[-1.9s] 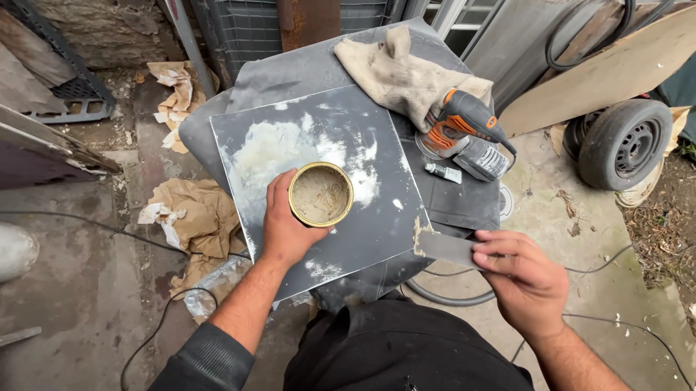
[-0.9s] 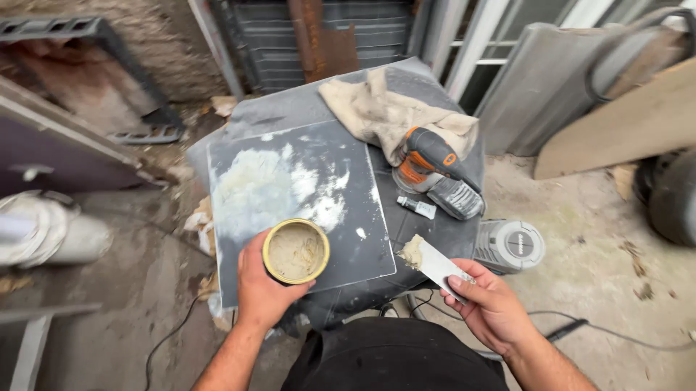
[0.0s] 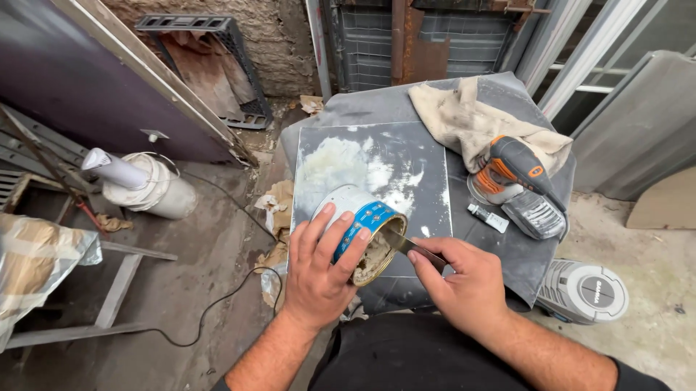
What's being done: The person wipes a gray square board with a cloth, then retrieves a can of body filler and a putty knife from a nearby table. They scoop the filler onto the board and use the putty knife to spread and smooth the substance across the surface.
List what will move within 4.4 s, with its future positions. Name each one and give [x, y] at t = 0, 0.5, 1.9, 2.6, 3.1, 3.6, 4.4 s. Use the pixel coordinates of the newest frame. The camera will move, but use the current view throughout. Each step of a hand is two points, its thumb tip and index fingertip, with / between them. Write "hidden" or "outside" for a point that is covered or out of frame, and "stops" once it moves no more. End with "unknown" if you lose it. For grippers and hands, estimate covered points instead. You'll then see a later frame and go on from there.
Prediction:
blue and white can of body filler: [362, 230] [340, 210] [322, 192] [321, 205] [320, 194] [317, 177] [350, 218]
flat metal putty knife: [414, 250] [365, 217] [387, 230] [357, 230] [326, 227] [342, 219] [464, 281]
left hand: [358, 258]/[368, 231] [320, 229]/[330, 199] [324, 211]/[304, 179] [322, 231]/[276, 182] [307, 219]/[287, 201] [309, 211]/[299, 194] [350, 246]/[330, 191]
right hand: [413, 257]/[415, 242] [368, 226]/[372, 216] [401, 243]/[398, 237] [372, 238]/[373, 229] [320, 230]/[322, 224] [349, 226]/[342, 222] [476, 293]/[476, 290]

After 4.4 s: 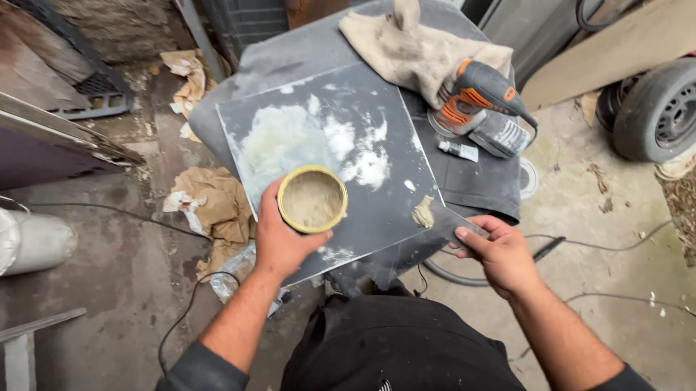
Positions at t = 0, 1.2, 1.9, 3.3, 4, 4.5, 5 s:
blue and white can of body filler: [312, 200] [352, 71] [353, 93] stops
flat metal putty knife: [447, 224] [463, 230] [342, 234] [383, 217] [352, 235] [363, 240] [357, 247]
small hardener tube: [459, 150] [459, 150] [459, 150] [409, 261] [436, 228] [429, 230] [467, 199]
left hand: [328, 232]/[284, 179] [368, 109]/[323, 61] [345, 253]/[346, 259] [395, 243]/[389, 225] [361, 257]/[344, 242] [365, 267]/[350, 249] [362, 274]/[355, 263]
right hand: [462, 231]/[459, 228] [474, 244]/[473, 233] [443, 188]/[443, 176] [410, 251]/[397, 264] [426, 238]/[429, 223] [423, 238]/[424, 231] [459, 209]/[464, 193]

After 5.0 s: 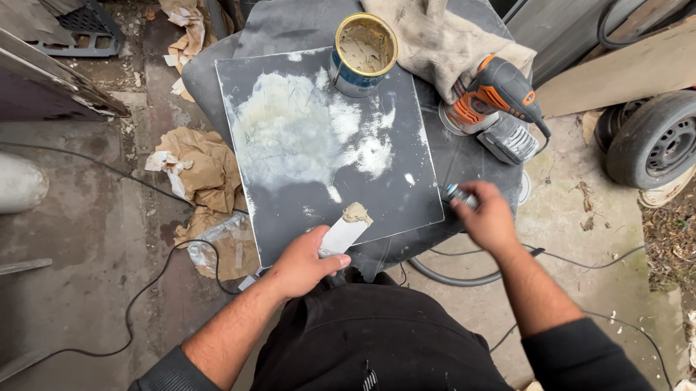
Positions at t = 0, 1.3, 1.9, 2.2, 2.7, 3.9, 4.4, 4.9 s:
flat metal putty knife: [344, 232] [516, 276] [515, 302] [465, 276] [404, 245] [415, 251] [426, 261] [441, 277]
small hardener tube: [462, 195] [489, 160] stops
gray square board with white patches: [329, 149] [329, 149] [333, 163] [343, 177] [353, 174] stops
left hand: [347, 261]/[339, 248] [253, 241]/[258, 250] [278, 268]/[283, 271] [293, 279]/[294, 286] [299, 279]/[295, 300] stops
right hand: [452, 205]/[459, 190] [529, 288]/[514, 273] [535, 314]/[501, 297] [468, 290]/[461, 280] [410, 252]/[408, 259] [421, 255]/[416, 260] [431, 267]/[427, 273] [453, 282]/[437, 283]

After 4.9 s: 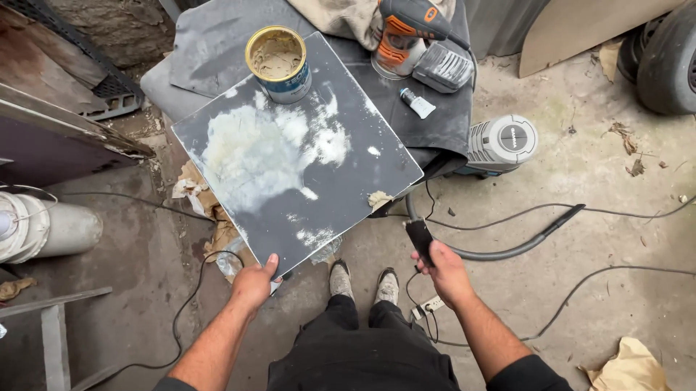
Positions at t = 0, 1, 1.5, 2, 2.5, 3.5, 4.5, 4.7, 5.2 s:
flat metal putty knife: [421, 241] [416, 206] [407, 205] [414, 250] [446, 242] [296, 297] [252, 272] [247, 275] [243, 280]
small hardener tube: [416, 103] [416, 103] [416, 103] [416, 103] [416, 103] [400, 106] [396, 190] stops
gray square board with white patches: [296, 152] [294, 151] [296, 156] [295, 144] [295, 151] [281, 144] stops
left hand: [275, 254]/[276, 277] [274, 257]/[273, 280] [274, 259]/[274, 281] [274, 253]/[272, 269] [260, 249]/[261, 258] [302, 321]/[294, 329] [253, 290]/[267, 278] [246, 293]/[259, 283] [244, 295]/[253, 293]
right hand: [432, 243]/[419, 248] [415, 212]/[411, 215] [409, 201]/[406, 211] [417, 254]/[416, 259] [438, 256]/[438, 253] [391, 137]/[396, 125] [401, 191]/[402, 194] [399, 192]/[415, 193] [395, 186]/[416, 199]

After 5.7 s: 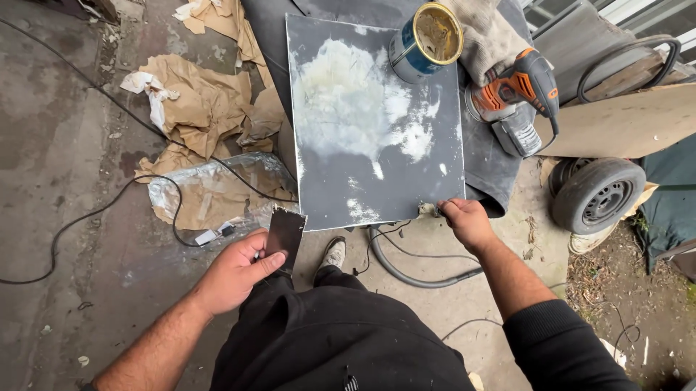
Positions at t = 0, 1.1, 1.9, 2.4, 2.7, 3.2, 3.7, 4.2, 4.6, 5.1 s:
small hardener tube: [438, 209] [468, 197] [466, 203] [449, 214] [444, 215] [440, 214] [445, 214] [443, 211] stops
left hand: [282, 257]/[285, 260] [283, 256]/[286, 258] [278, 256]/[282, 254] [277, 255]/[279, 255] [274, 256]/[275, 258] [271, 259]/[270, 264] [269, 260]/[267, 265] [268, 261]/[264, 267] stops
right hand: [441, 203]/[446, 219] [463, 210]/[457, 205] [463, 211]/[457, 207] [449, 210]/[453, 226] [444, 211]/[452, 231] [443, 206]/[447, 224] [451, 205]/[443, 218] [448, 201]/[449, 217] stops

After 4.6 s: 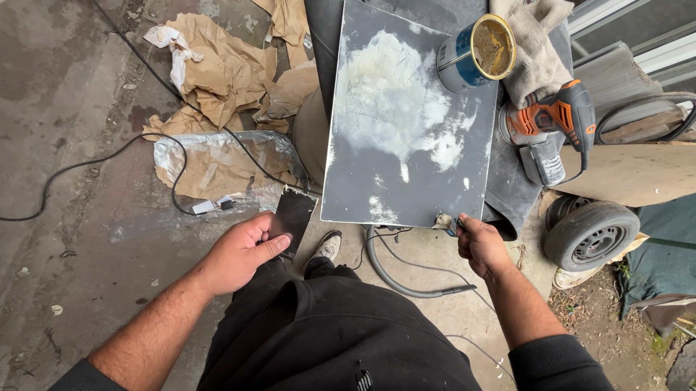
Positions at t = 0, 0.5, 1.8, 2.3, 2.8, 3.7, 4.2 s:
flat metal putty knife: [293, 220] [293, 221] [294, 223] [296, 221] [299, 222] [307, 220] [301, 221]
small hardener tube: [457, 226] [454, 225] [456, 224] [460, 232] [455, 242] [465, 231] [462, 225]
left hand: [287, 241]/[279, 248] [288, 242]/[278, 248] [288, 242]/[283, 246] [292, 241]/[288, 244] [294, 240]/[290, 243] [301, 240]/[300, 242] [297, 239]/[291, 243]
right hand: [463, 216]/[462, 231] [462, 215]/[461, 231] [462, 215]/[463, 233] [464, 224]/[458, 238] [459, 233]/[453, 244] [462, 237]/[463, 233] [461, 226]/[470, 227]

